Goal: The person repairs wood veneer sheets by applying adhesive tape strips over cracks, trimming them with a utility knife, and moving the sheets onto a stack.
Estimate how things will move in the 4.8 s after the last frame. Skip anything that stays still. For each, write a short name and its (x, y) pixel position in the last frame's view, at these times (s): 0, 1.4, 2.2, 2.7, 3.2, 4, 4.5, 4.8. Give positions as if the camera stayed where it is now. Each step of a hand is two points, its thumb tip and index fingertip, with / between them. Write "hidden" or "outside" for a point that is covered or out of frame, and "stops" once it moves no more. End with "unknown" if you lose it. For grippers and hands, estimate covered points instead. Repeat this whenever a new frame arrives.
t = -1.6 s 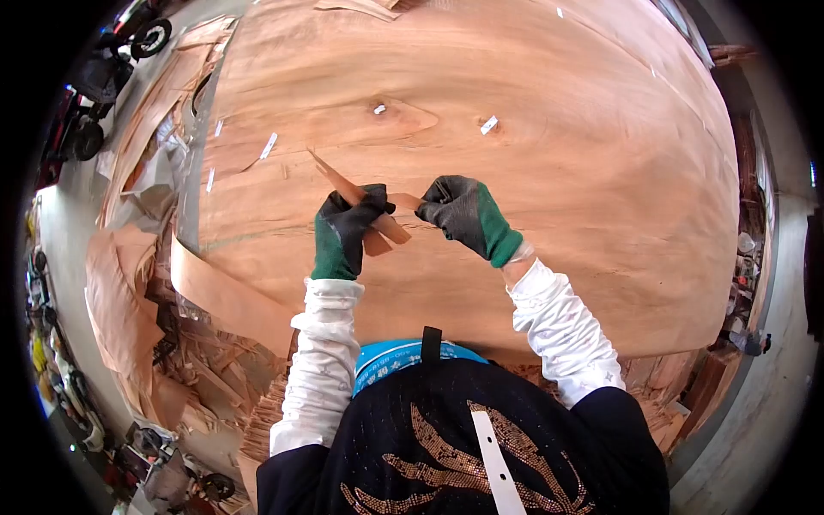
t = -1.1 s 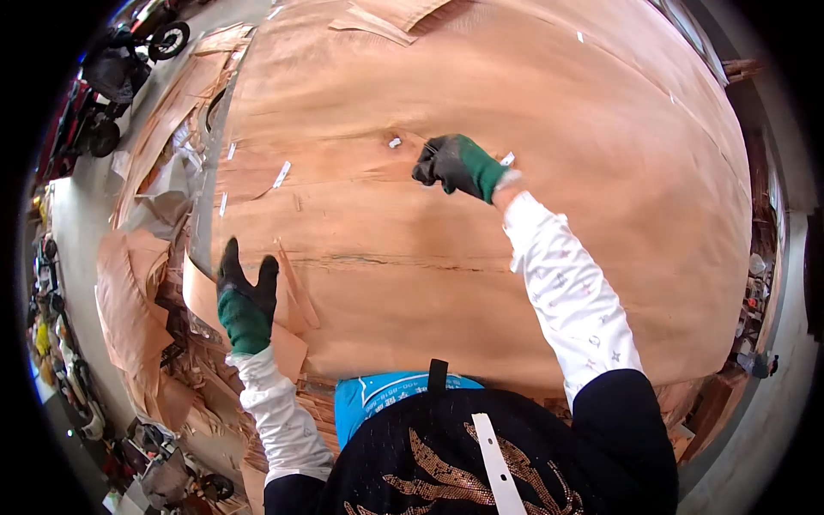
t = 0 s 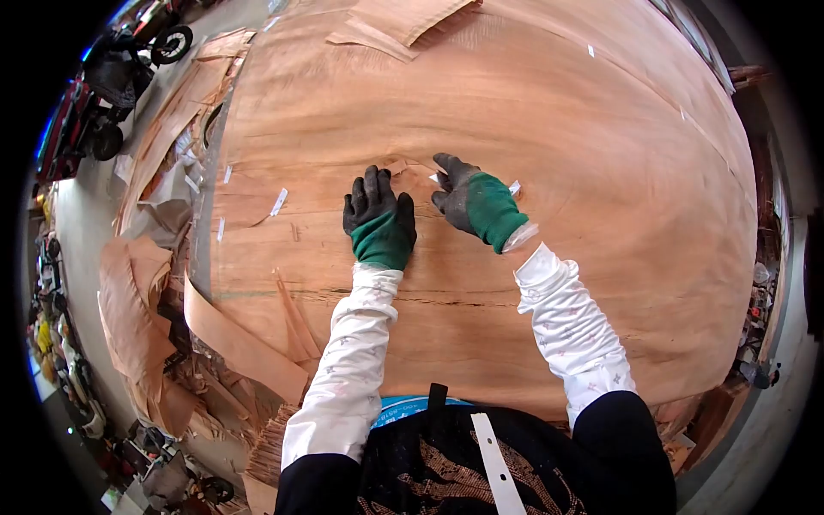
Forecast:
white perforated tape strip: (496, 466) (496, 466) (403, 211) (387, 183) (393, 178) (381, 196) outside (389, 514)
left hand: (404, 199)/(385, 173) (380, 199)/(380, 170) (392, 220)/(395, 214) (379, 161)/(378, 156) (387, 173)/(383, 169) (360, 192)/(350, 194) outside outside
right hand: (438, 191)/(438, 159) (426, 189)/(412, 169) (411, 178)/(419, 167) (436, 194)/(414, 169) (438, 190)/(411, 163) (407, 194)/(396, 174) (310, 327)/(304, 284) (323, 344)/(316, 321)

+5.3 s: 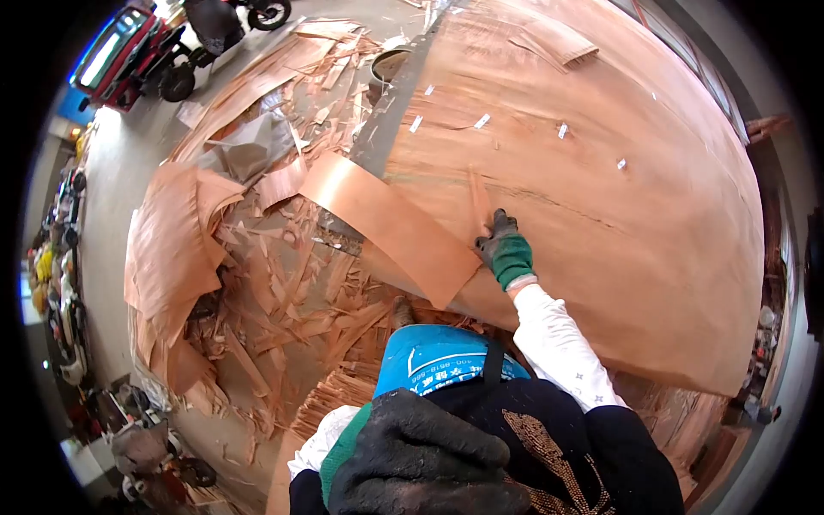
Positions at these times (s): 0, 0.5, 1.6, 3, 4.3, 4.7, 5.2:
long wide veneer strip: (390, 225) (390, 225) (511, 183) (552, 204) (533, 183) (533, 182) (559, 185)
white perforated tape strip: (452, 490) (435, 505) stops
left hand: (444, 457)/(463, 421) (288, 189)/(280, 191) (420, 194)/(422, 190) (440, 203)/(428, 178) (458, 185)/(437, 167) (453, 183)/(431, 165) (452, 182)/(432, 162)
right hand: (486, 238)/(501, 215) (503, 306)/(526, 276) (625, 211)/(623, 204) (636, 217)/(635, 215) (632, 209)/(631, 203) (629, 209)/(629, 203) (638, 222)/(633, 206)

